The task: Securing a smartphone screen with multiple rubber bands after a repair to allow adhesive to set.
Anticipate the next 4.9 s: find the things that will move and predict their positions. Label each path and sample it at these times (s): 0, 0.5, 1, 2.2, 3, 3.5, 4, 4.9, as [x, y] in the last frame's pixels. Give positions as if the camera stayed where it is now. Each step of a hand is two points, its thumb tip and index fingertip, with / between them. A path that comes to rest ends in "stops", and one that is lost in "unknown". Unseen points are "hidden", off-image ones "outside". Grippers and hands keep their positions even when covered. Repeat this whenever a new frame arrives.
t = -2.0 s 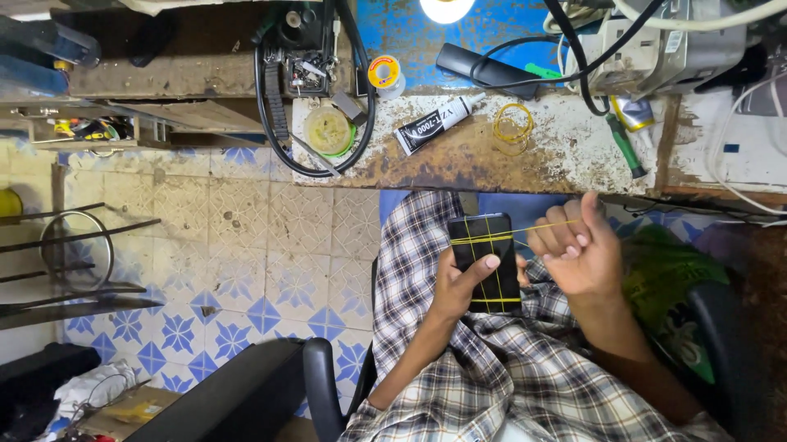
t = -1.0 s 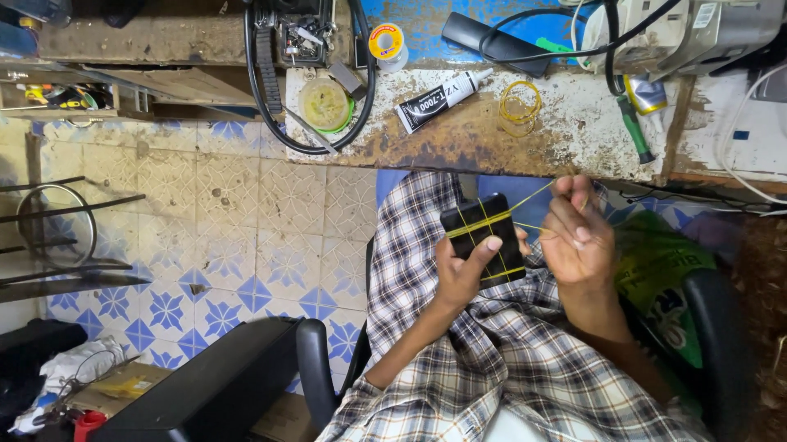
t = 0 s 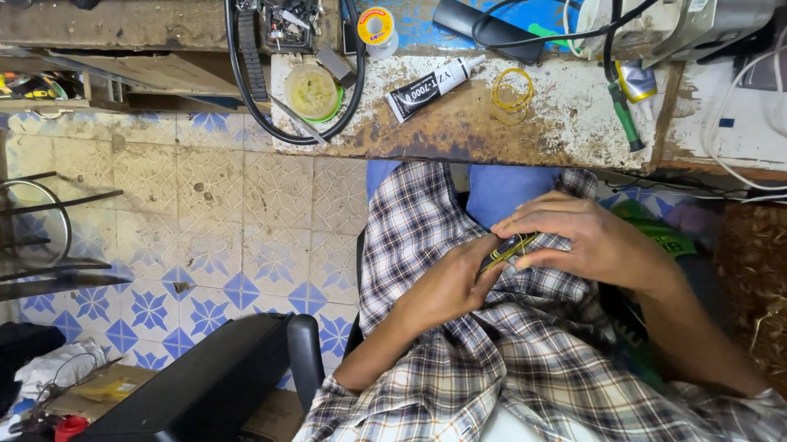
black smartphone: [507, 250] [496, 247] [468, 243] [488, 216] [499, 225] [502, 225] [501, 222] [492, 230]
yellow rubber band: [500, 253] [493, 235] [465, 209] [485, 202] [498, 189] [501, 196] [500, 197] [492, 202]
left hand: [505, 270]/[509, 245] [511, 266]/[496, 275] [477, 230]/[481, 223] [501, 220]/[479, 188] [493, 206]/[467, 192] [486, 204]/[464, 202] [475, 210]/[456, 210] [472, 223]/[472, 181]
right hand: [520, 273]/[499, 233] [500, 240]/[490, 220] [514, 212]/[514, 199] [527, 216]/[506, 215] [526, 213]/[511, 208] [531, 216]/[515, 207] [534, 215]/[517, 209] [502, 234]/[535, 203]

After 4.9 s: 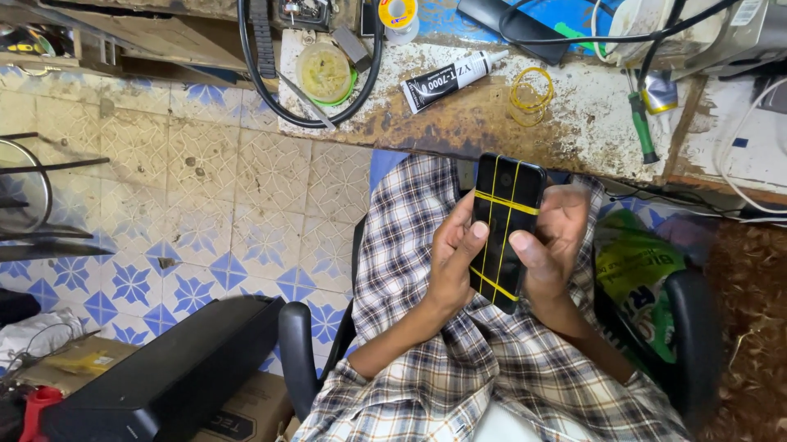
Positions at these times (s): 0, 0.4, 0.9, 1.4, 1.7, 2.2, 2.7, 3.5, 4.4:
black smartphone: [504, 231] [500, 234] [490, 209] [515, 220] [527, 222] [525, 223] [511, 203] [517, 223] [534, 195]
yellow rubber band: [507, 203] [503, 212] [488, 192] [516, 199] [528, 206] [525, 215] [511, 197] [513, 214] [531, 194]
left hand: [485, 222]/[487, 178] [480, 224]/[483, 181] [468, 213]/[452, 170] [517, 230]/[486, 202] [534, 229]/[498, 214] [528, 231]/[494, 233] [495, 230]/[486, 193] [500, 240]/[489, 186] [519, 222]/[503, 178]
right hand: [515, 236]/[551, 206] [512, 233]/[533, 225] [531, 235]/[495, 224] [543, 218]/[514, 207] [556, 222]/[525, 205] [558, 222]/[529, 217] [539, 222]/[552, 191] [548, 224]/[566, 221] [555, 204]/[534, 182]

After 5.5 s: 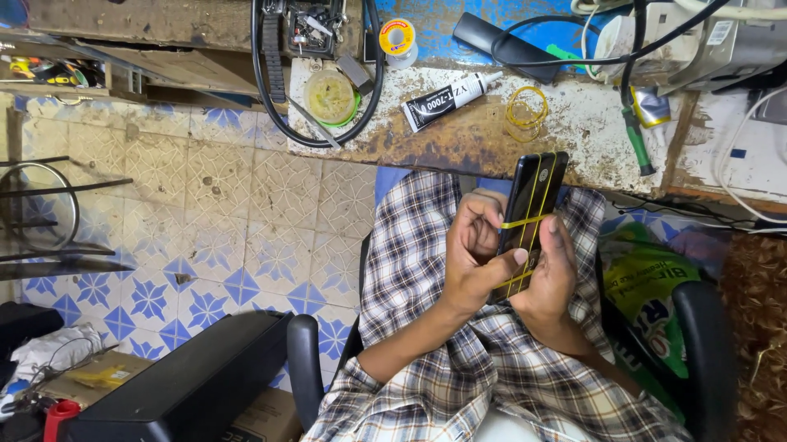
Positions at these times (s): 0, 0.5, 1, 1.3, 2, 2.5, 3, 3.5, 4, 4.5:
black smartphone: [528, 223] [521, 232] [500, 223] [498, 225] [497, 231] [508, 215] [517, 218] [520, 221] [505, 207] [462, 221]
yellow rubber band: [525, 222] [519, 232] [500, 223] [498, 224] [494, 235] [502, 221] [511, 235] [514, 235] [502, 207] [463, 215]
left hand: [527, 249]/[494, 223] [523, 255]/[482, 241] [486, 247]/[459, 223] [479, 245]/[459, 209] [479, 250]/[458, 216] [503, 236]/[471, 218] [519, 247]/[482, 245] [524, 245]/[482, 245] [473, 217]/[488, 167] [454, 188]/[430, 140]
right hand: [554, 223]/[534, 223] [548, 224]/[532, 236] [542, 224]/[547, 210] [536, 228]/[553, 221] [544, 232]/[552, 237] [532, 210]/[520, 193] [543, 219]/[531, 207] [549, 218]/[537, 208] [538, 200]/[526, 175] [494, 201]/[471, 194]

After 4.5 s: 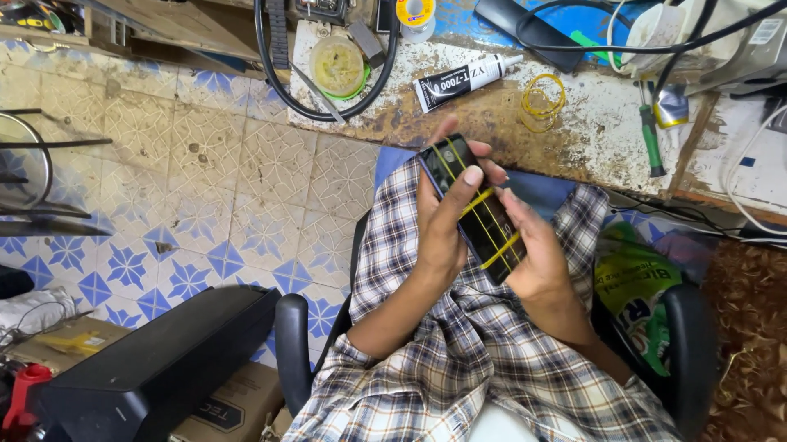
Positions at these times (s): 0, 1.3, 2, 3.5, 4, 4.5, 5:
black smartphone: [475, 209] [479, 221] [464, 208] [445, 200] [448, 207] stops
yellow rubber band: [476, 203] [472, 225] [464, 210] [442, 204] [453, 212] stops
left hand: [475, 173]/[449, 120] [394, 178]/[437, 147] [394, 191]/[418, 151] [379, 166]/[404, 135] [400, 176]/[420, 147] [410, 173]/[425, 145] [412, 178]/[428, 148]
right hand: [507, 190]/[482, 181] [564, 211]/[547, 243] [500, 206]/[484, 221] [463, 250]/[479, 186] [447, 245]/[476, 188] [456, 245]/[480, 189] [458, 243]/[480, 188]

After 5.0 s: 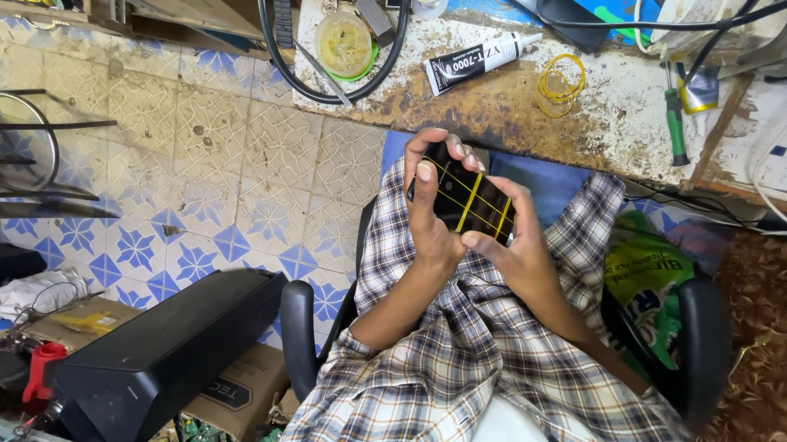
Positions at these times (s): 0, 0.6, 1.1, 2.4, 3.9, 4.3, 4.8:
black smartphone: [464, 196] [462, 195] [471, 199] [505, 244] [497, 216] stops
yellow rubber band: [470, 203] [462, 199] [475, 207] [494, 253] [504, 231] [504, 231] [493, 227]
left hand: [424, 166]/[440, 134] [403, 159]/[433, 129] [430, 161]/[471, 135] [506, 281]/[534, 250] [496, 210]/[502, 204] [504, 212]/[508, 201] [475, 184]/[528, 208]
right hand: [469, 233]/[494, 177] [467, 244]/[487, 173] [468, 254]/[489, 200] [534, 177]/[501, 177] [542, 200]/[524, 197] [546, 196]/[525, 206] [567, 201]/[546, 187]

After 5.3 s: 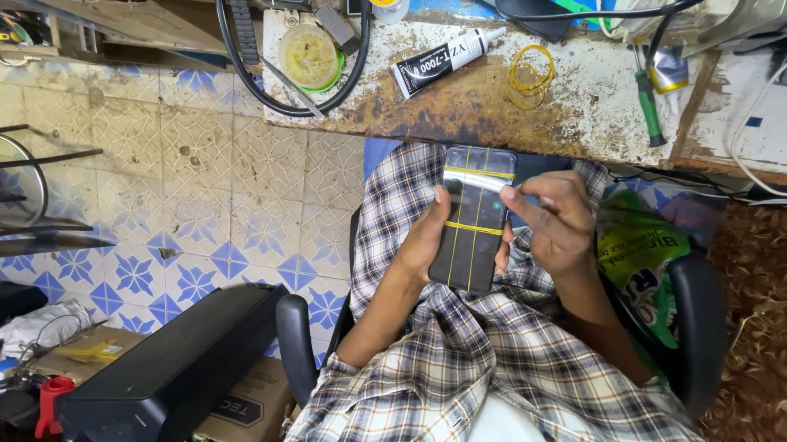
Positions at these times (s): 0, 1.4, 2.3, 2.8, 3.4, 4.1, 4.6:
black smartphone: [473, 220] [471, 206] [511, 217] [482, 252] [457, 235] stops
yellow rubber band: [473, 228] [471, 217] [518, 215] [484, 258] [461, 237] stops
yellow rubber band: [531, 68] [531, 68] [531, 68] [531, 68] [531, 64] [546, 50] [535, 69]
left hand: [449, 184]/[506, 198] [425, 176]/[510, 183] [502, 304]/[511, 196] [500, 260]/[524, 247] [454, 218]/[488, 218] [437, 207]/[492, 222] [444, 206]/[487, 209]
right hand: [534, 209]/[504, 194] [532, 192]/[522, 172] [578, 147]/[543, 164] [486, 194]/[486, 212] [522, 98]/[526, 85] [556, 67]/[552, 42] [557, 61]/[557, 60]

